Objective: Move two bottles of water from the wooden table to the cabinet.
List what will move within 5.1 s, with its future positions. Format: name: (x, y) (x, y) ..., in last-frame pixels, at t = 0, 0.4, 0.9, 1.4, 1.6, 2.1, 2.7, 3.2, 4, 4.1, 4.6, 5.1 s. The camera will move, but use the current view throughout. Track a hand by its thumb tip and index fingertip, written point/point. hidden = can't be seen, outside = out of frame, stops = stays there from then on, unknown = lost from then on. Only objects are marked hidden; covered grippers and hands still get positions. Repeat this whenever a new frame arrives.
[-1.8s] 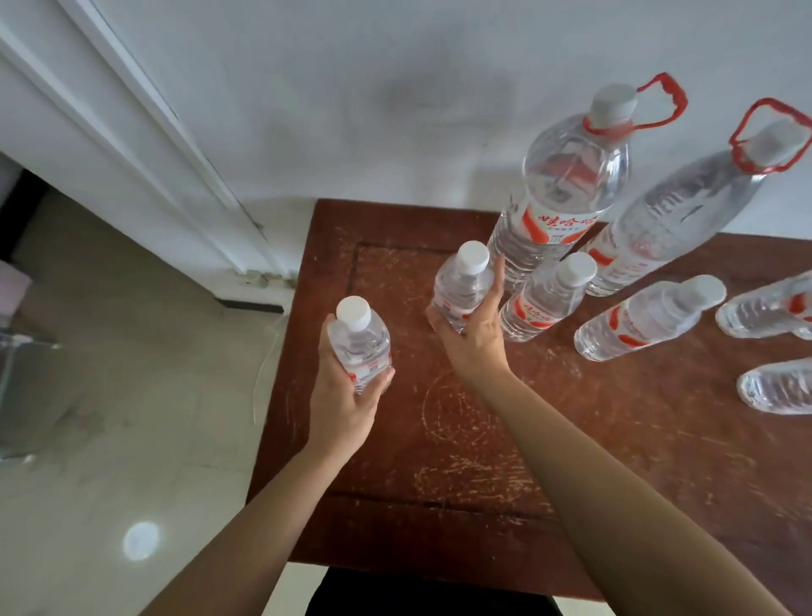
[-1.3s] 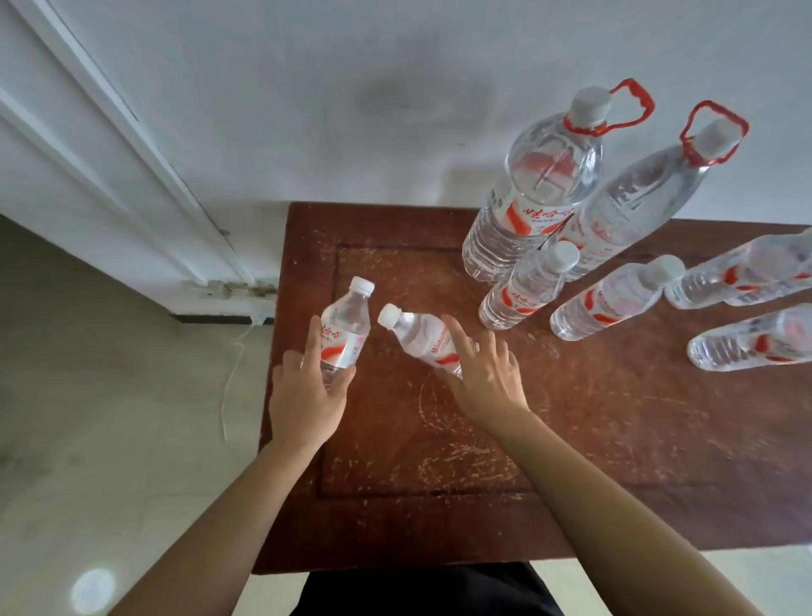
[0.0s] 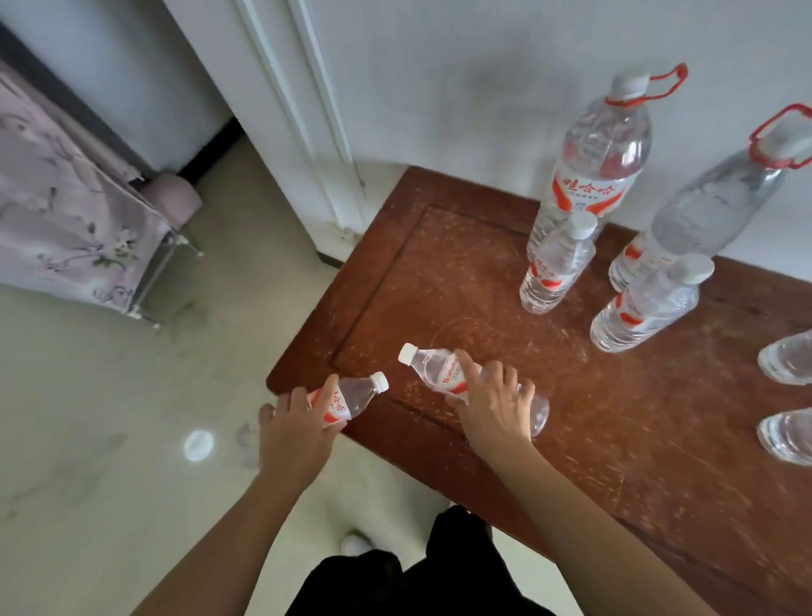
small clear water bottle with red-white label: (327, 405) (58, 548) outside hidden hidden hidden hidden hidden hidden hidden hidden hidden
small clear water bottle with red-white label: (472, 385) (233, 415) outside outside outside outside hidden hidden hidden hidden hidden hidden
left hand: (337, 421)/(327, 380) (116, 545)/(55, 504) outside unknown
right hand: (450, 390)/(464, 346) (212, 464)/(176, 413) outside outside outside unknown

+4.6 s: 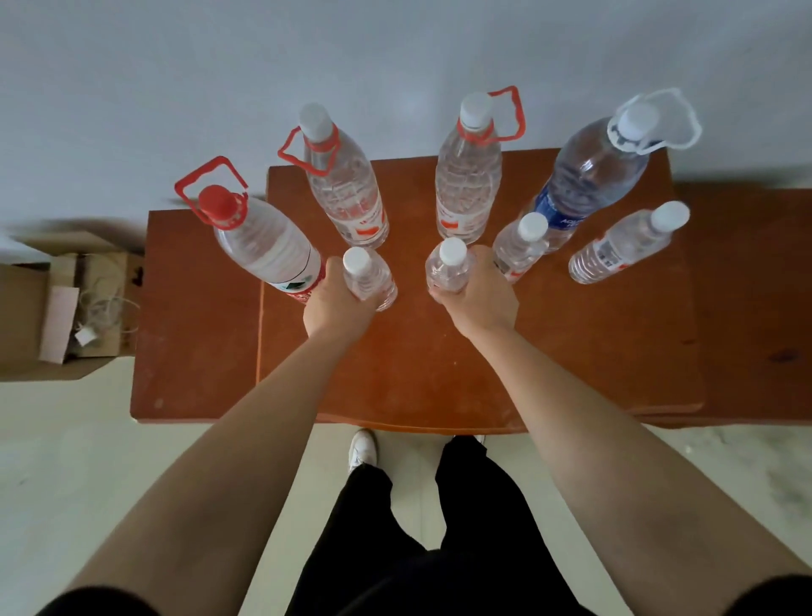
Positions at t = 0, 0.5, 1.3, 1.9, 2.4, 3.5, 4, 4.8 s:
left hand: (384, 290)/(346, 267) (367, 327)/(338, 297) outside unknown
right hand: (430, 282)/(467, 251) (443, 316)/(474, 288) outside unknown

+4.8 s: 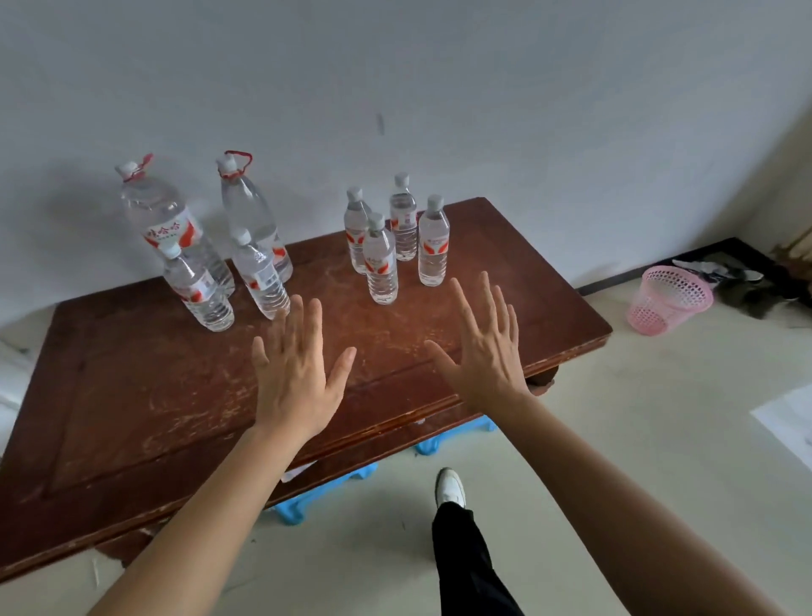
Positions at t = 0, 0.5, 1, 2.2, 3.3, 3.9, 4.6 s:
small clear water bottle with red-white label: (379, 259) (379, 259) (376, 256) (129, 466) hidden hidden hidden
small clear water bottle with red-white label: (433, 241) (433, 241) (436, 241) (227, 333) hidden hidden hidden
left hand: (350, 348)/(314, 303) (405, 267)/(363, 236) (393, 262)/(358, 237) (164, 462)/(71, 471) unknown
right hand: (427, 336)/(458, 276) (434, 254)/(470, 217) (421, 254)/(451, 218) (224, 362)/(220, 300) unknown

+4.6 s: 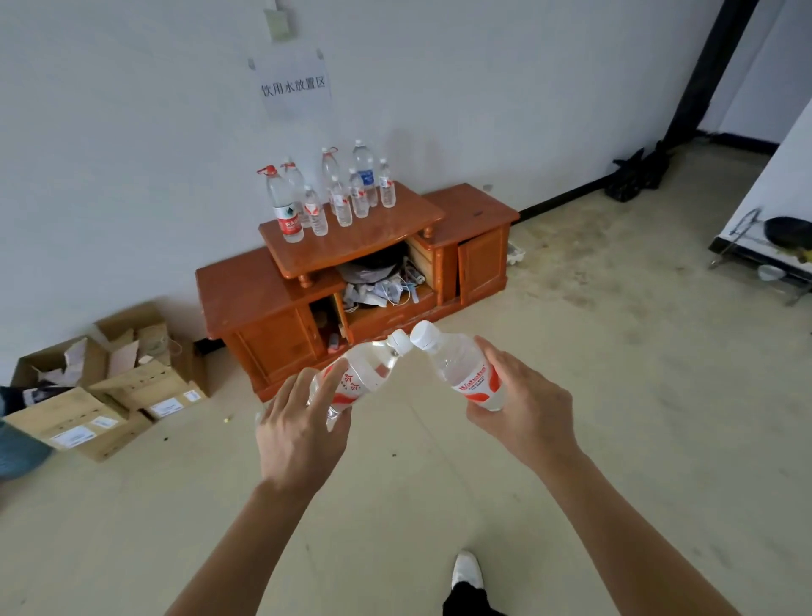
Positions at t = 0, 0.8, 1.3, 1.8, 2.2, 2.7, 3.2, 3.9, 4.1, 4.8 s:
small clear water bottle with red-white label: (345, 381) (298, 210) (314, 175) (312, 179) (300, 206) (305, 221) (307, 217) (307, 217) hidden hidden
small clear water bottle with red-white label: (469, 371) (382, 227) (388, 202) (369, 201) (343, 218) (342, 233) (337, 232) (337, 232) hidden hidden
left hand: (342, 405)/(337, 366) (296, 224)/(291, 203) (319, 187)/(305, 167) (320, 180)/(304, 178) (306, 209)/(293, 203) (308, 225)/(297, 218) (292, 179)/(283, 177) (189, 190)/(145, 185) (139, 301)/(59, 317) unknown
right hand: (469, 415)/(480, 344) (376, 227)/(365, 192) (384, 195)/(375, 172) (362, 189)/(363, 171) (329, 202)/(338, 191) (326, 219)/(338, 207) (324, 183)/(329, 171) (207, 177)/(183, 162) (134, 271)/(81, 254) unknown

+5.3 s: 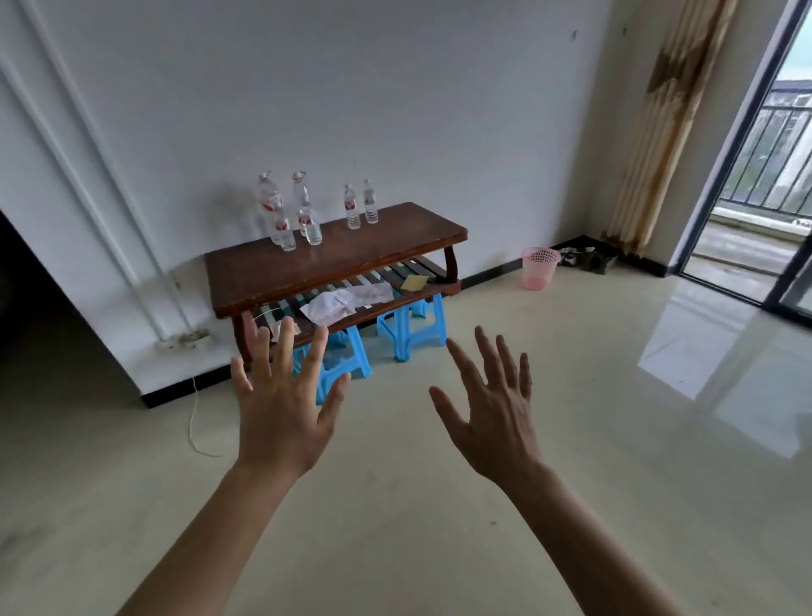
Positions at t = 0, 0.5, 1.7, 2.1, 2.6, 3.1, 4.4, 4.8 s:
small clear water bottle with red-white label: (282, 227) (282, 227) (282, 227) (282, 227) (281, 227) (283, 236) (270, 249) (235, 271)
small clear water bottle with red-white label: (310, 224) (310, 224) (310, 224) (310, 224) (311, 222) (318, 228) (297, 235) (239, 251)
left hand: (341, 374)/(319, 330) (314, 258)/(300, 241) (281, 218)/(262, 205) (289, 223)/(270, 214) (295, 225)/(272, 227) (292, 233)/(276, 237) (281, 247)/(260, 249) (249, 265)/(228, 275)
right hand: (437, 387)/(451, 339) (367, 255)/(375, 232) (309, 214)/(316, 191) (309, 220)/(320, 203) (308, 231)/(322, 217) (313, 235)/(324, 229) (296, 237)/(295, 233) (252, 253)/(236, 243)

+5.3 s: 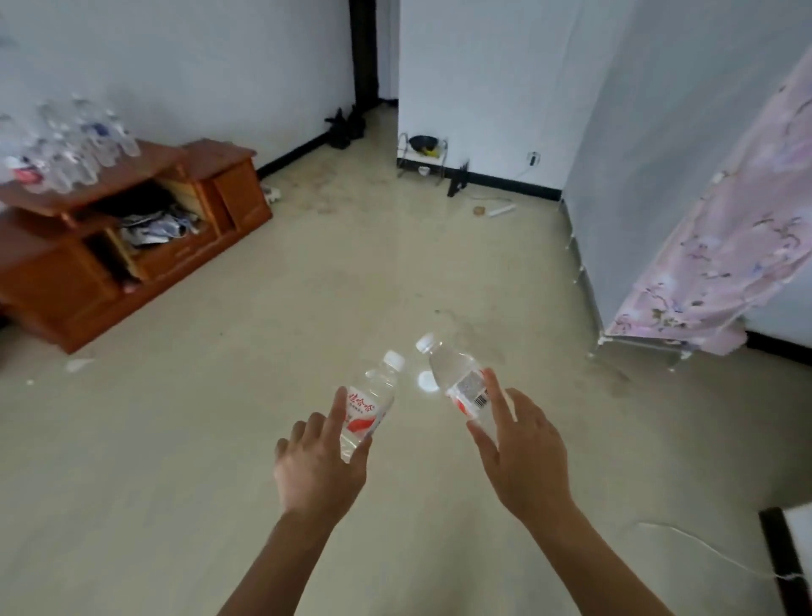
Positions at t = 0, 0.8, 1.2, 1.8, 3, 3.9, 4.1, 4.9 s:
small clear water bottle with red-white label: (367, 408) (72, 267) outside outside (65, 89) (94, 144) stops
small clear water bottle with red-white label: (463, 386) (148, 225) (16, 187) (13, 137) (94, 83) (119, 136) (118, 132) (105, 133)
left hand: (364, 437)/(337, 396) (78, 282)/(44, 267) outside outside (70, 93)/(50, 89) (105, 145)/(90, 149) (105, 150)/(88, 152) (99, 144)/(85, 150)
right hand: (474, 419)/(492, 371) (155, 244)/(166, 218) (33, 204)/(34, 173) (22, 152)/(28, 129) (96, 91)/(106, 82) (117, 137)/(123, 141) (114, 135)/(123, 138) (112, 136)/(117, 134)

